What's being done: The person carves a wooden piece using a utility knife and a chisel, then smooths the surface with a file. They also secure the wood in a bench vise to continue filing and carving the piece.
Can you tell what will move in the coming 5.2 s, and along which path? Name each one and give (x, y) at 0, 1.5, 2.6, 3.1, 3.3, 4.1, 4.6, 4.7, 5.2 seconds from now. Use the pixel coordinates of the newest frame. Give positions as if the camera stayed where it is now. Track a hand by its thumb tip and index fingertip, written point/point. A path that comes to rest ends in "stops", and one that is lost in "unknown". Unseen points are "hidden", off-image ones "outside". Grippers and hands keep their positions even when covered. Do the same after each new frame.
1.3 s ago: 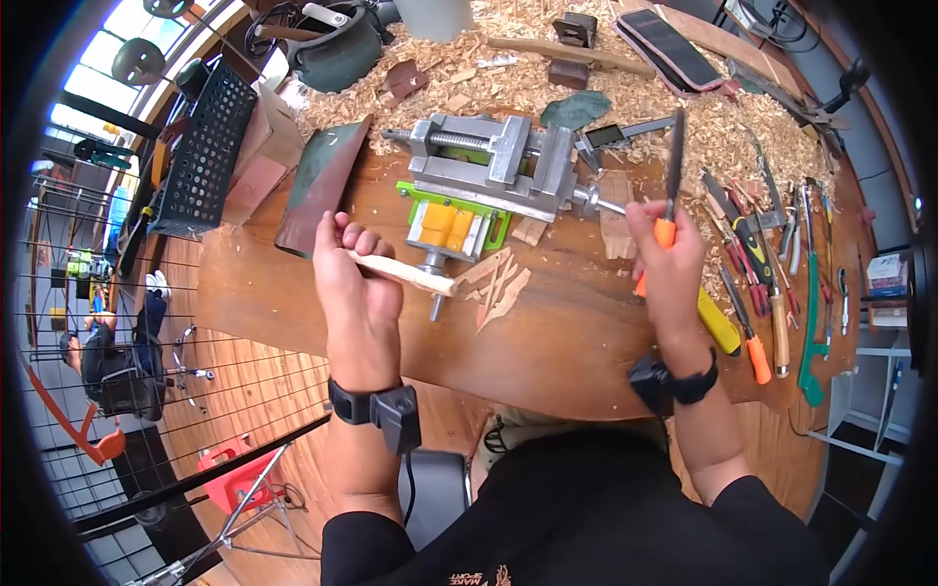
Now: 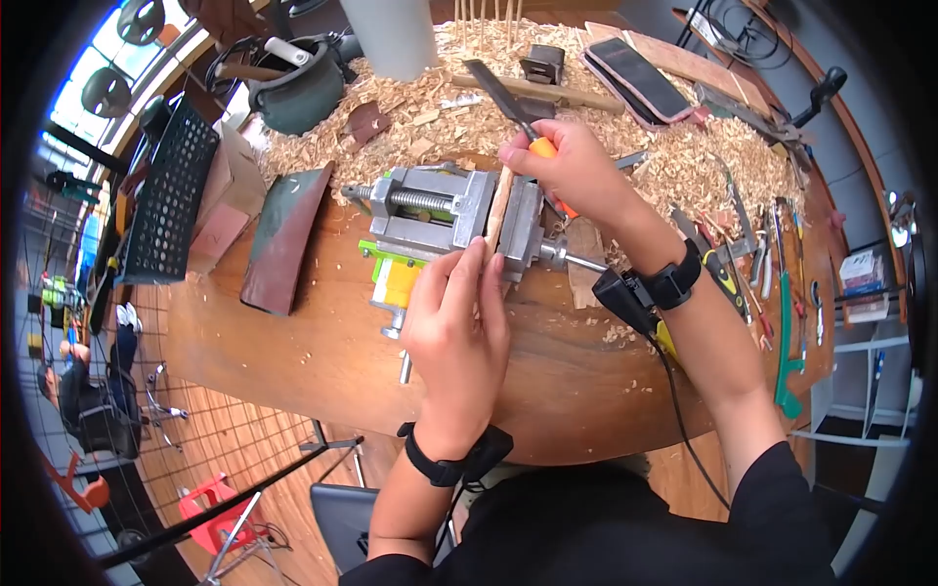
wide chisel with orange handle: (528, 130) (640, 311) (630, 319) stops
left hand: (491, 262)/(482, 243) (353, 176)/(358, 167) (358, 166)/(359, 153) (355, 173)/(364, 170) (351, 171)/(353, 164) (347, 154)/(340, 130) (361, 232)/(356, 209) (358, 239)/(346, 211) (355, 212)/(353, 212)
right hand: (502, 151)/(515, 162) (624, 320)/(614, 317) (616, 327)/(609, 328) stops

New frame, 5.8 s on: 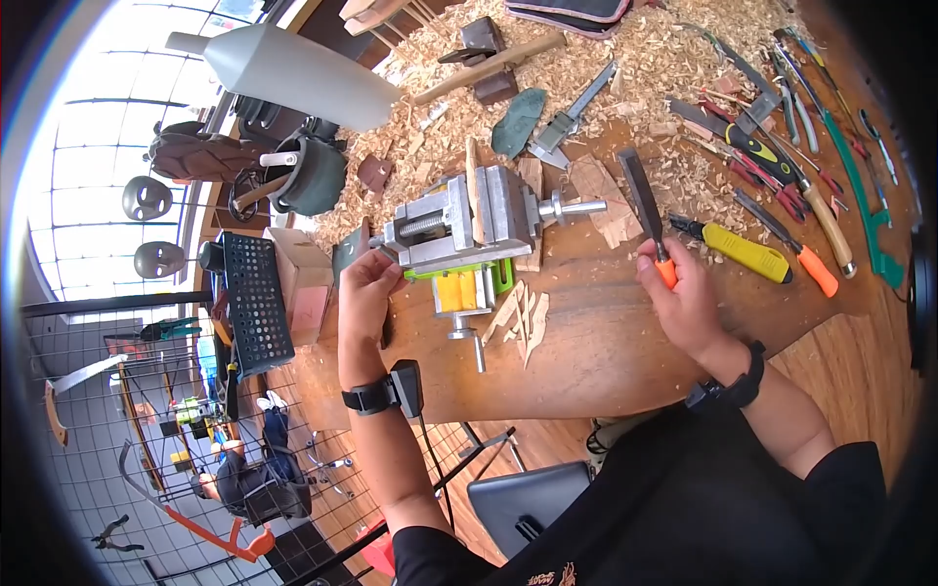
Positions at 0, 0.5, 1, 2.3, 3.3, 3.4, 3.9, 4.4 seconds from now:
wide chisel with orange handle: (658, 242) (656, 236) (611, 188) (652, 315) (660, 288) (661, 290) (650, 283) (646, 272)
metal bench vise with green base: (462, 229) (462, 229) (463, 220) (529, 254) stops
left hand: (396, 263)/(399, 263) (397, 261)/(398, 259) (526, 230)/(440, 229) (599, 275)/(521, 251) (611, 263)/(538, 225) (611, 260)/(541, 222) (608, 262)/(550, 222) (608, 262)/(557, 224)
right hand: (642, 260)/(643, 256) (640, 256)/(641, 251) (595, 223)/(597, 217) (647, 366)/(647, 316) (674, 334)/(677, 289) (673, 335)/(675, 292) (662, 341)/(665, 282) (652, 333)/(656, 276)

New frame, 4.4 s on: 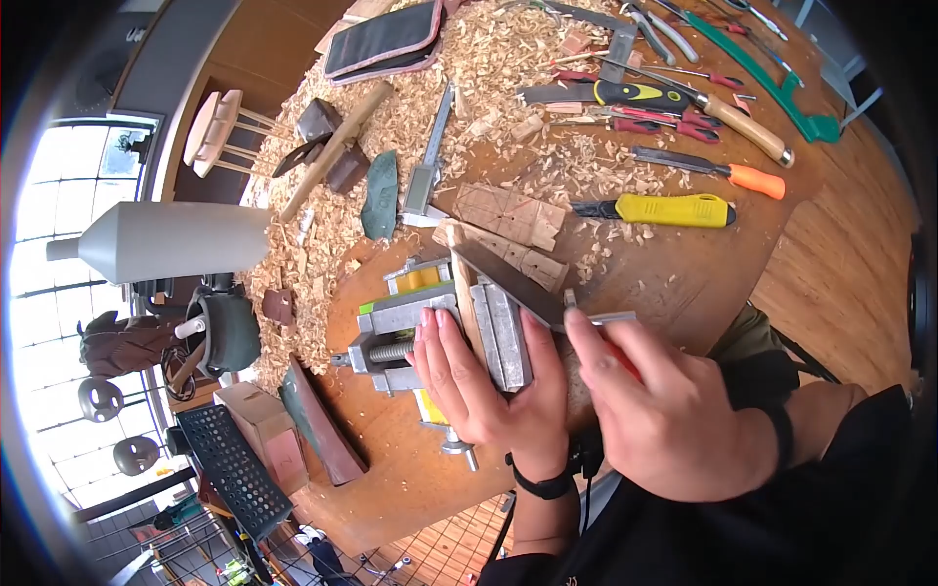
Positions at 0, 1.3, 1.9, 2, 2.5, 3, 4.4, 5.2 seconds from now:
small carved wooden piece: (466, 293) (466, 293) (466, 293) (466, 293) (466, 293) (466, 293) (473, 267) (321, 271)
wide chisel with orange handle: (564, 314) (566, 237) (608, 262) (612, 297) (585, 320) (575, 327) (573, 288) (632, 250)
metal bench vise with green base: (438, 335) (438, 335) (438, 335) (438, 335) (438, 335) (438, 335) (445, 338) (336, 331)
left hand: (522, 315)/(443, 310) (527, 311)/(444, 313) (526, 313)/(448, 309) (525, 313)/(456, 305) (526, 314)/(470, 301) (522, 315)/(469, 301) (524, 316)/(470, 304) (362, 320)/(310, 307)
right hand: (602, 373)/(577, 315) (603, 245)/(584, 204) (657, 298)/(630, 255) (659, 334)/(632, 289) (624, 381)/(598, 314) (606, 365)/(587, 311) (598, 298)/(582, 331) (639, 273)/(627, 278)

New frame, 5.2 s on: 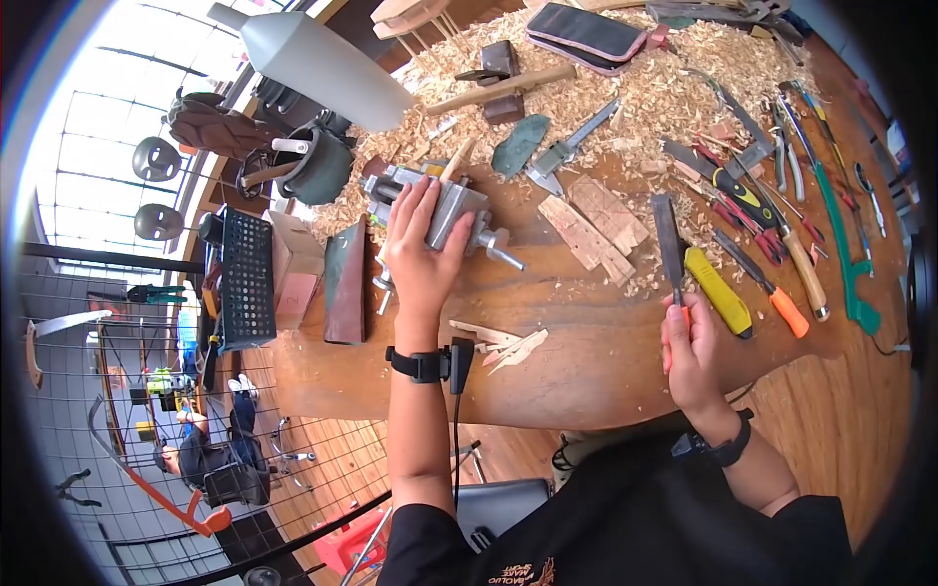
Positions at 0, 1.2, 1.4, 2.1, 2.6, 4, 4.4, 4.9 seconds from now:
small carved wooden piece: (451, 166) (499, 288) (503, 370) (521, 329) (395, 287) (589, 348) (607, 335) (623, 333)
wide chisel with orange handle: (677, 290) (664, 299) (666, 298) (579, 234) (665, 314) (665, 264) (684, 354) (677, 397)
left hand: (467, 216)/(436, 183) (518, 293)/(518, 302) (518, 359)/(509, 363) (502, 330)/(490, 325) (402, 288)/(375, 291) (604, 356)/(581, 337) (612, 354)/(592, 328) (621, 358)/(607, 328)
right hand: (672, 307)/(662, 308) (662, 325)/(659, 315) (653, 326)/(656, 315) (562, 271)/(588, 241) (644, 340)/(654, 327) (653, 288)/(653, 278) (677, 380)/(680, 368) (669, 415)/(672, 413)

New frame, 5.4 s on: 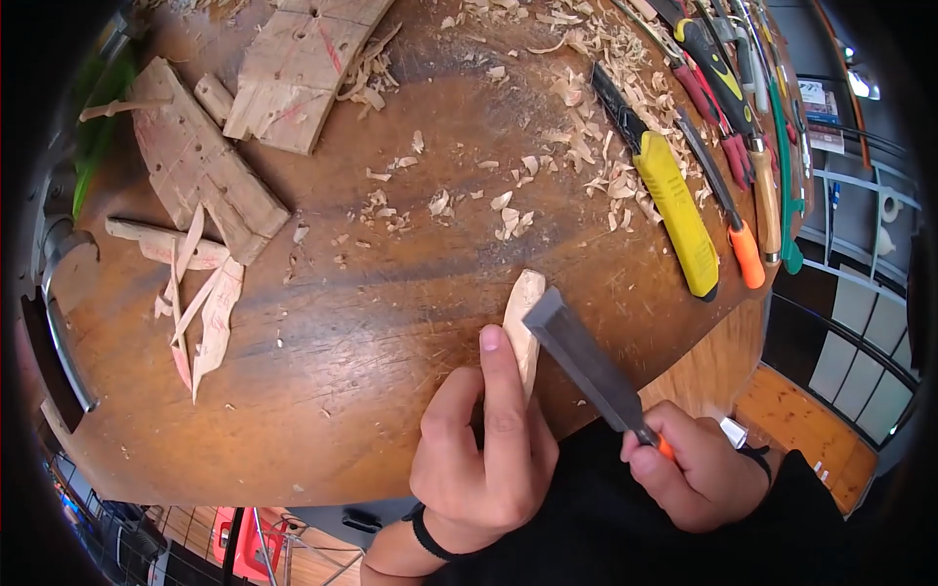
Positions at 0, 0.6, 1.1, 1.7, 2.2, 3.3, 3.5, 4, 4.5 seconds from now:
small carved wooden piece: (523, 331) (533, 336) (536, 336) (508, 323) (532, 341) (542, 340) (547, 331) (534, 319) (529, 285)
wide chisel with orange handle: (633, 422) (638, 411) (642, 417) (604, 420) (670, 370) (769, 425) (794, 463) (633, 500) (585, 489)
left hand: (493, 374)/(489, 325) (517, 371)/(495, 328) (539, 361)/(499, 321) (528, 363)/(489, 326) (541, 359)/(499, 321) (557, 370)/(515, 332) (552, 366)/(517, 329) (539, 374)/(503, 327) (528, 376)/(501, 317)
right hand: (628, 466)/(628, 446) (636, 461)/(629, 437) (646, 453)/(633, 435) (610, 450)/(608, 450) (672, 429)/(657, 375) (744, 498)/(797, 478) (824, 566)/(812, 518) outside outside

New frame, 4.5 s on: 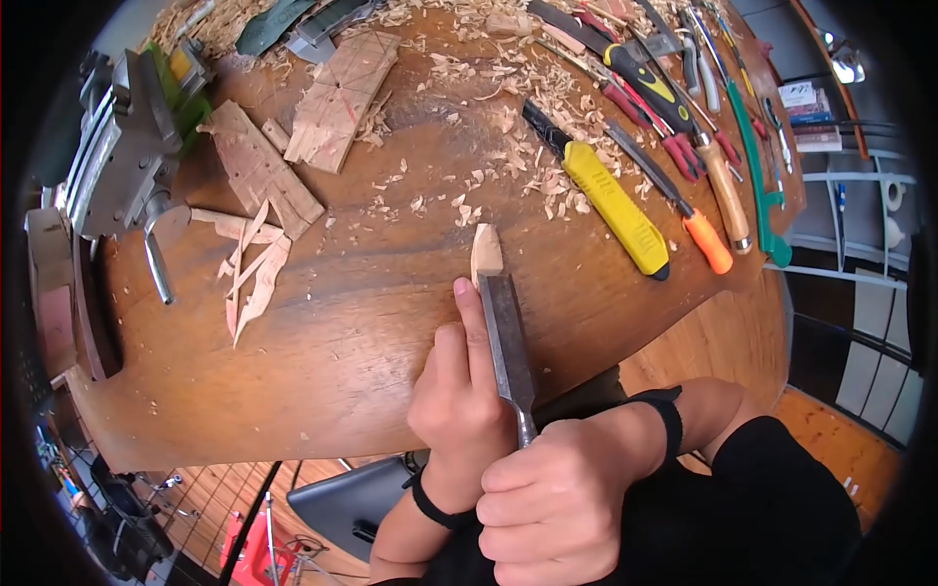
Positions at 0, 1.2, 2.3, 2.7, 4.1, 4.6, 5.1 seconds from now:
small carved wooden piece: (485, 261) (488, 253) (497, 297) stops
wide chisel with orange handle: (523, 410) (497, 406) (842, 179) (812, 161) stops
flat-bladed tool with black and yellow handle: (613, 56) (613, 56) (613, 56) (613, 56) (614, 55) (637, 45) (704, 106)
left hand: (493, 338)/(461, 280) (508, 331)/(482, 293) (507, 328)/(467, 290) (506, 328)/(465, 295) (510, 330)/(472, 290) stops
right hand: (508, 572)/(547, 539) (547, 576)/(557, 530) (862, 221)/(850, 206) (818, 176)/(818, 171) (670, 86)/(679, 80) (660, 83)/(674, 66) (725, 146)/(742, 120)

